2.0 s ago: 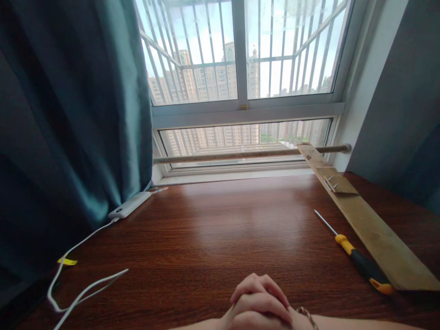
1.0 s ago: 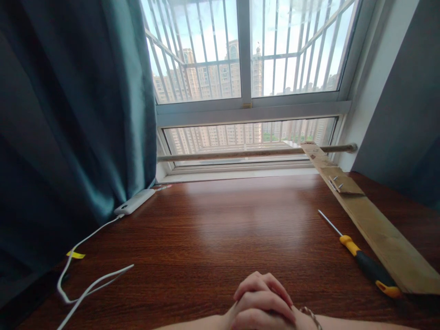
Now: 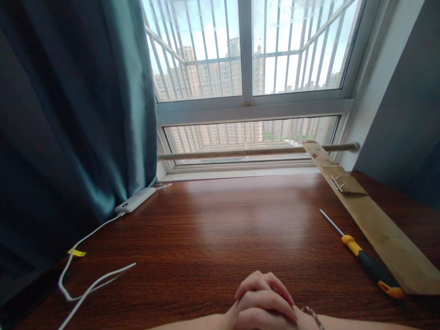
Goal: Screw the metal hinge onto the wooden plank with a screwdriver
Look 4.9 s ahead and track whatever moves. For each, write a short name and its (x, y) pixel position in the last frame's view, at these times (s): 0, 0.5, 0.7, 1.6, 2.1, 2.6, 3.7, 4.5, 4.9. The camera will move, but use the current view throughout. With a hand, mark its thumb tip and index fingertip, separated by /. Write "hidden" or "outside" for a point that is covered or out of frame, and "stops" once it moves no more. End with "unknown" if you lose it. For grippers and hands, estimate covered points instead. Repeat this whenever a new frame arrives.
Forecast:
left hand: (256, 275)/(262, 282) (253, 283)/(261, 284) (255, 280)/(258, 281) (259, 272)/(259, 280) (258, 274)/(259, 282) (259, 271)/(261, 279) (250, 277)/(254, 278) stops
right hand: (263, 316)/outside (263, 312)/outside (264, 304)/(250, 324) (260, 318)/(245, 325) (254, 322)/(239, 320) (254, 327)/(241, 323) (261, 318)/outside (267, 307)/(264, 324) (261, 318)/outside

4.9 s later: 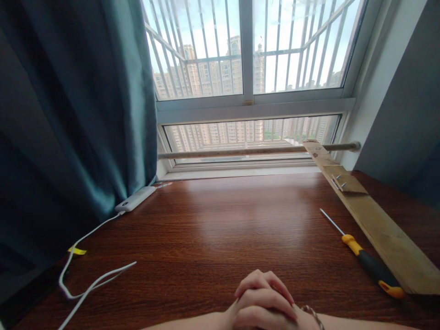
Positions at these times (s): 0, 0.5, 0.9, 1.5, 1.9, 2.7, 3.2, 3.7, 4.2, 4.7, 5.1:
right hand: (261, 317)/outside (252, 315)/(238, 315) (254, 316)/(241, 314) (259, 304)/(246, 311) (267, 291)/(251, 316) (262, 308)/(251, 329) (267, 291)/(256, 322) (264, 303)/(253, 326) (263, 296)/(250, 310) (264, 294)/(256, 316) (267, 297)/(248, 317)

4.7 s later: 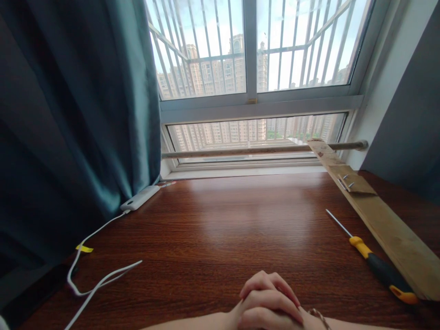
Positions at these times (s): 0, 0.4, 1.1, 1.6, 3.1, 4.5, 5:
right hand: (270, 296)/(261, 318) (272, 299)/(254, 319) (268, 312)/outside (269, 297)/outside (268, 308)/(249, 322) outside/(235, 309) unknown

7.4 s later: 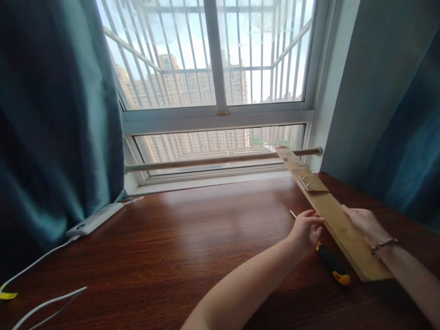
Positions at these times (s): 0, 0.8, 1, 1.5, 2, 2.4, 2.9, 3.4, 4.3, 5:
long wooden plank: (330, 212) (255, 230) (250, 228) stops
yellow and black screwdriver: (321, 250) (321, 250) (321, 250) (321, 250) (321, 250) (316, 241) (315, 235) (273, 199) (254, 174) (251, 178)
small wooden piece with metal hinge: (314, 184) (245, 198) (241, 197) (240, 200) (240, 201) (242, 200) (236, 193) (229, 196) (218, 202) (219, 203)
left hand: (327, 223)/(316, 211) (251, 242)/(249, 228) (243, 242)/(243, 227) (240, 244)/(243, 230) (236, 229)/(224, 208) (249, 215)/(240, 189) (240, 202)/(233, 185) unknown

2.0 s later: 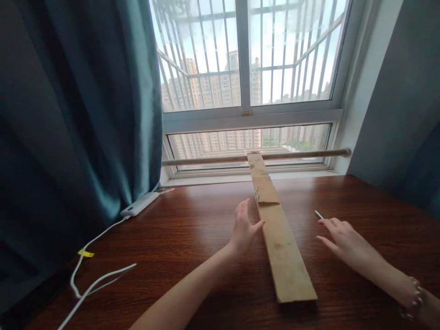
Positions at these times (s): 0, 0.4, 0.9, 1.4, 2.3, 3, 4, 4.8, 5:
yellow and black screwdriver: (348, 245) (345, 241) (346, 234) (307, 193) (285, 170) (281, 173) (274, 174) (271, 173) (269, 174)
small wooden piece with metal hinge: (267, 195) (268, 195) (263, 188) (256, 191) (244, 195) stops
left hand: (263, 221)/(251, 201) (275, 210)/(266, 185) (267, 196)/(259, 181) unknown
right hand: (317, 236)/(317, 227) (336, 237)/(338, 229) (339, 223)/(331, 217) (310, 197)/(303, 179) (273, 170)/(278, 178) (271, 173)/(276, 182) (269, 180)/(267, 174) (264, 178)/(266, 176) (263, 178)/(267, 176)

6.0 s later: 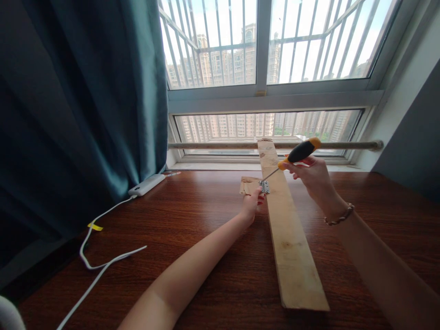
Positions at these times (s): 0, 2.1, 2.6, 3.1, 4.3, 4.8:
right hand: (283, 162)/(287, 160) (283, 163)/(287, 163) (283, 164)/(291, 161) (285, 164)/(296, 155) (283, 167)/(292, 155) (287, 162)/(291, 157)

